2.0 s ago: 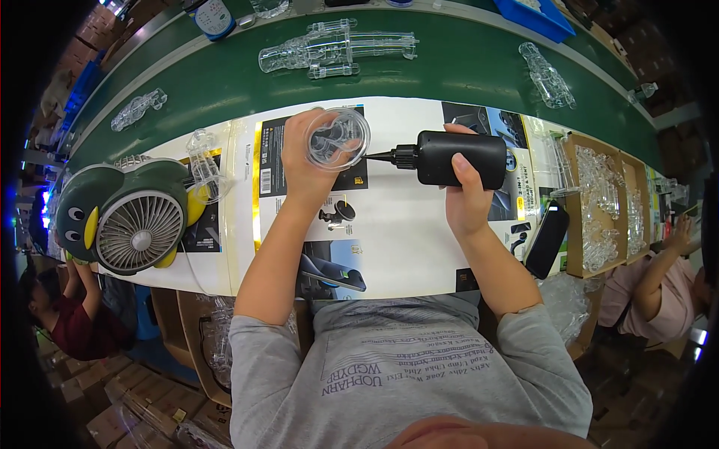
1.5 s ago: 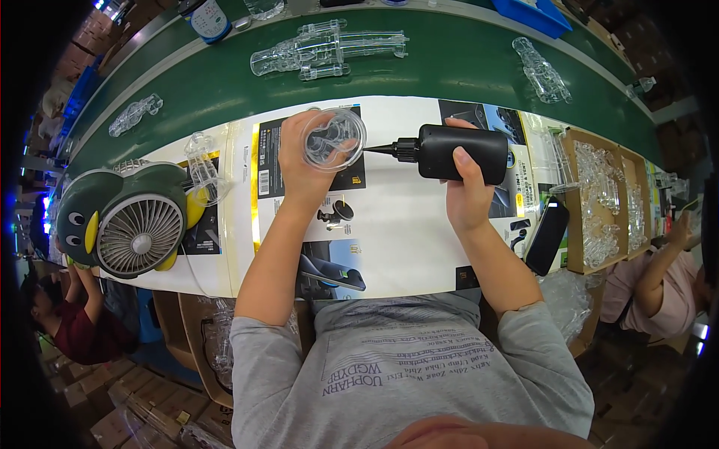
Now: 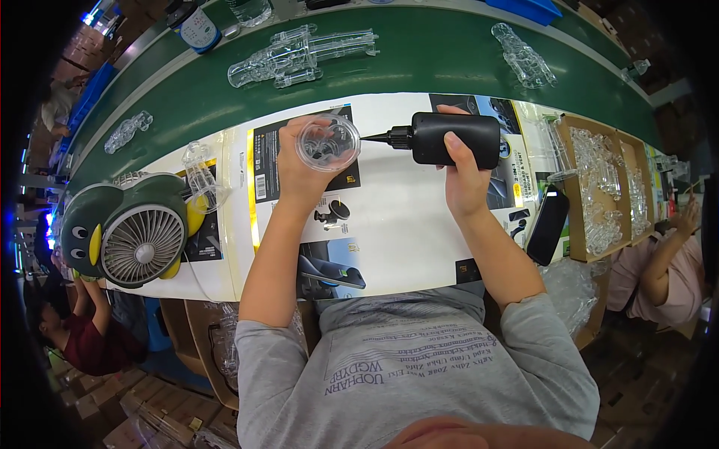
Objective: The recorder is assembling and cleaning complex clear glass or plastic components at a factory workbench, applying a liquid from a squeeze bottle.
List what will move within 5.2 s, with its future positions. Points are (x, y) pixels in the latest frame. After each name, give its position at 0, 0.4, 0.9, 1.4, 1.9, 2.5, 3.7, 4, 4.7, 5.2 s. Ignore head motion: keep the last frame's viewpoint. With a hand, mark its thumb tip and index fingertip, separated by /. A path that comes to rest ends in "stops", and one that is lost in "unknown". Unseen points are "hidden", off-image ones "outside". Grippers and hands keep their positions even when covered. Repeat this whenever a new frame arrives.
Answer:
clear plastic part with round flange: (328, 144) (331, 146) (332, 142) (330, 140) (332, 142) (329, 146) (330, 137) (333, 130) (332, 133) (338, 138)
left hand: (357, 155)/(319, 123) (353, 155)/(323, 125) (352, 155)/(320, 124) (348, 159)/(325, 111) (350, 155)/(321, 118) (344, 150)/(317, 122) (336, 146)/(317, 117) (330, 146)/(317, 113) (311, 143)/(314, 105) (312, 145)/(323, 111)

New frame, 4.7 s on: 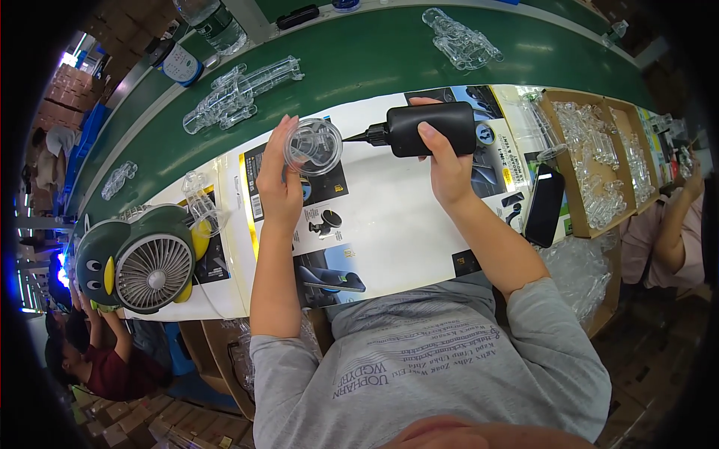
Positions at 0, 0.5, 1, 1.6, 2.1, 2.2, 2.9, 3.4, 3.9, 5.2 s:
black squeeze bottle: (425, 130) (429, 128) (431, 127) (419, 107) (388, 128) stops
clear plastic part with round flange: (312, 147) (319, 152) (326, 155) (319, 148) (316, 147) (335, 154) (468, 58) (429, 34) (426, 53) (381, 145)
clear plastic barrel-shaped body: (462, 40) (462, 40) (462, 40) (462, 40) (462, 40) (462, 40) (462, 40) (412, 28) (381, 42) (271, 166)
left hand: (295, 159)/(291, 124) (296, 162)/(301, 128) (303, 162)/(312, 131) (301, 158)/(300, 131) (306, 153)/(290, 126) (317, 159)/(300, 125) (302, 139)/(287, 120) (286, 141)/(282, 127) (286, 144)/(290, 133) (224, 153)/(248, 138)
right hand: (423, 128)/(417, 103) (427, 125)/(420, 101) (430, 123)/(423, 98) (410, 116)/(415, 87) (394, 134)/(386, 114) (375, 159)/(371, 134) (447, 71)/(442, 64) (408, 40)/(410, 40) (409, 63)/(406, 60) (370, 178)/(366, 143)

